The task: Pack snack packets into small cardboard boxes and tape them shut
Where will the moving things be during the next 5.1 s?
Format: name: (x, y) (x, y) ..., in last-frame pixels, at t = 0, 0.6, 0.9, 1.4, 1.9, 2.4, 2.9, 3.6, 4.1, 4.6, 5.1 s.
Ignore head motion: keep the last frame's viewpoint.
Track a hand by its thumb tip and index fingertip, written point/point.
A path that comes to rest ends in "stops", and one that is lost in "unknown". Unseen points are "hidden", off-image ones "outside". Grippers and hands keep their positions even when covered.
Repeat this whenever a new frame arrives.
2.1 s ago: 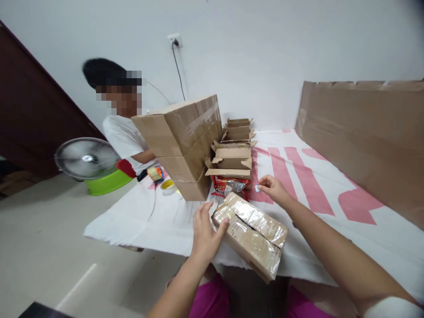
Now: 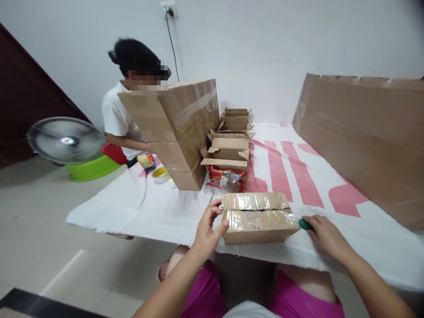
small cardboard box with torn flaps: (258, 219) (258, 221) (257, 224) (258, 219) (260, 218) (258, 220) (264, 221) (265, 221) (267, 222) (269, 225) (271, 226)
green utility knife: (306, 225) (261, 196) (243, 204) (324, 205) (316, 230) hidden hidden hidden hidden hidden hidden
left hand: (226, 219)/(220, 215) (226, 217)/(228, 220) (225, 217)/(227, 222) (226, 215)/(229, 217) (232, 217)/(234, 203) (230, 218)/(231, 203) (233, 219)/(235, 204) (234, 218)/(238, 203) stops
right hand: (311, 228)/(302, 218) (268, 197)/(256, 192) (248, 204)/(241, 201) (320, 203)/(312, 202) (304, 210)/(299, 205) (255, 212)/(246, 209) (266, 210)/(260, 214) (272, 212)/(265, 215) (280, 212)/(272, 215) (285, 215)/(278, 216) (290, 215)/(286, 218)

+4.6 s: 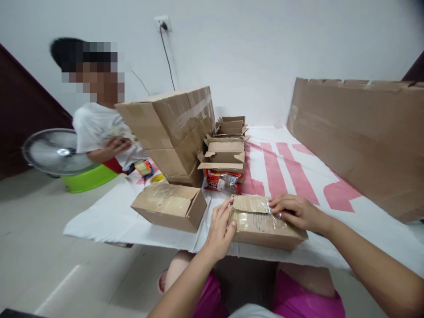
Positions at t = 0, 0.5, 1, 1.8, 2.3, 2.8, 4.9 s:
small cardboard box with torn flaps: (264, 223) (267, 224) (269, 225) (272, 221) (273, 229) (273, 230) (268, 225)
left hand: (234, 220)/(237, 206) (234, 221)/(238, 204) (238, 222)/(240, 204) (239, 218)/(242, 204) (233, 240)/(242, 241) (242, 240)/(243, 228) (245, 245)/(232, 199)
right hand: (280, 213)/(273, 215) (284, 213)/(280, 216) (292, 217)/(288, 221) outside outside/(311, 307) (325, 288)/(326, 289) (260, 204)/(258, 203)

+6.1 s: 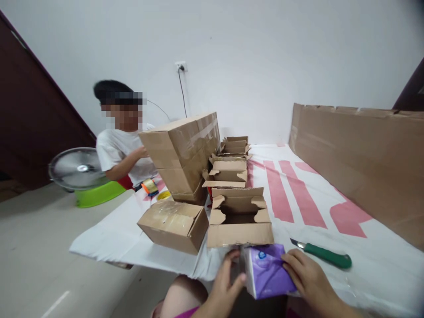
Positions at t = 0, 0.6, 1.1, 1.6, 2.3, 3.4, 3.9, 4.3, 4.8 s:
small cardboard box with torn flaps: (240, 219) (240, 219) (240, 219) (240, 219) (233, 195) (229, 180) stops
purple soft packet: (269, 270) (280, 224) (266, 181) (262, 212) (257, 249) (243, 224) (220, 207) (218, 210) (218, 205)
small taped cardboard box: (174, 225) (174, 225) (174, 225) (174, 225) (174, 225) (174, 225) (174, 225) (181, 228) (184, 228)
left hand: (244, 274)/(239, 253) (264, 246)/(252, 209) (261, 191)/(248, 164) (252, 285)/(255, 265) (235, 226)/(232, 220) (237, 224)/(245, 208) (223, 219)/(222, 204) (163, 223)/(159, 216) (169, 225)/(162, 219)
right hand: (289, 263)/(281, 259) (287, 236)/(303, 198) (274, 182)/(275, 170) unknown

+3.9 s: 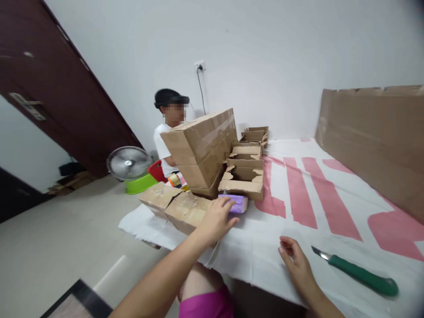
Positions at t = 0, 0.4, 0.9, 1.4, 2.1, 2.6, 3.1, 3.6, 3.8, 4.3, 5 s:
green utility knife: (356, 273) (356, 273) (356, 273) (356, 273) (356, 273) (356, 273) (356, 273) (356, 273) (340, 263) (253, 229) (262, 234)
purple soft packet: (234, 204) (232, 207) (232, 202) (242, 199) stops
small taped cardboard box: (191, 215) (197, 221) (200, 221) (252, 232) (281, 239) (279, 238) (277, 240) (277, 245) (276, 244) (271, 245) (271, 247)
small taped cardboard box: (160, 198) (160, 198) (160, 198) (160, 198) (167, 203) (185, 229) (200, 225) (192, 226) stops
left hand: (235, 217)/(234, 202) (182, 215)/(179, 208) (187, 217)/(182, 210) (233, 243)/(228, 219) (174, 209)/(163, 201) (168, 254)/(172, 236) (189, 245)/(193, 233) (245, 257)/(251, 246) stops
right hand: (280, 248)/(281, 239) (270, 250)/(268, 240) (242, 206)/(245, 197) (277, 201)/(275, 206) (304, 236)/(300, 224) (304, 235)/(299, 223) (305, 238)/(297, 228) (337, 258)/(335, 242) (346, 267)/(339, 254) (286, 231)/(273, 221) (297, 237)/(273, 227)

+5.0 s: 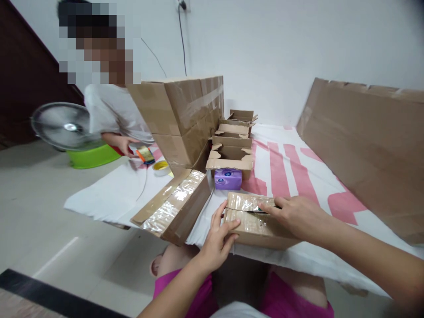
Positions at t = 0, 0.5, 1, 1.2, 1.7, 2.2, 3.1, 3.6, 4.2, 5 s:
green utility knife: (266, 210) (285, 212) (313, 217) (315, 215) (282, 208) (276, 211) (283, 211) (321, 211) (316, 239) hidden
left hand: (232, 233)/(240, 223) (231, 232)/(240, 222) (232, 232)/(239, 222) (233, 232)/(226, 209) (228, 216)/(225, 210) (227, 211)/(224, 216) (227, 214)/(234, 210) (228, 214)/(232, 205) (230, 215)/(231, 202) (231, 218)/(235, 207)
right hand: (283, 213)/(261, 205) (304, 214)/(275, 207) (321, 217)/(303, 211) (324, 216)/(304, 208) (287, 209)/(272, 203) (290, 212)/(267, 205) (308, 211)/(279, 204) (330, 213)/(314, 204) (311, 225)/(307, 218) (273, 213)/(268, 216)

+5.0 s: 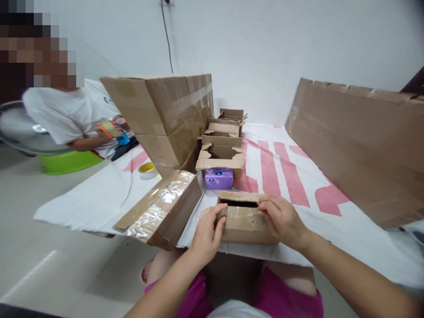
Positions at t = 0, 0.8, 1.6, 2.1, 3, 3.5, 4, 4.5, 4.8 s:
small taped cardboard box: (248, 219) (257, 223) stops
left hand: (222, 217)/(226, 207) (221, 237)/(230, 239) (231, 232)/(234, 211) (231, 232)/(235, 211) (231, 232)/(235, 211) (231, 231)/(235, 211) (231, 233)/(236, 211) (232, 232)/(235, 211) (232, 230)/(235, 208)
right hand: (262, 210)/(258, 213) (280, 188)/(276, 187) (247, 197)/(240, 198) (255, 193)/(246, 193) (260, 202)/(253, 199) (255, 197)/(249, 191) (259, 201)/(259, 207) (303, 256)/(301, 262) (299, 302)/(293, 308)

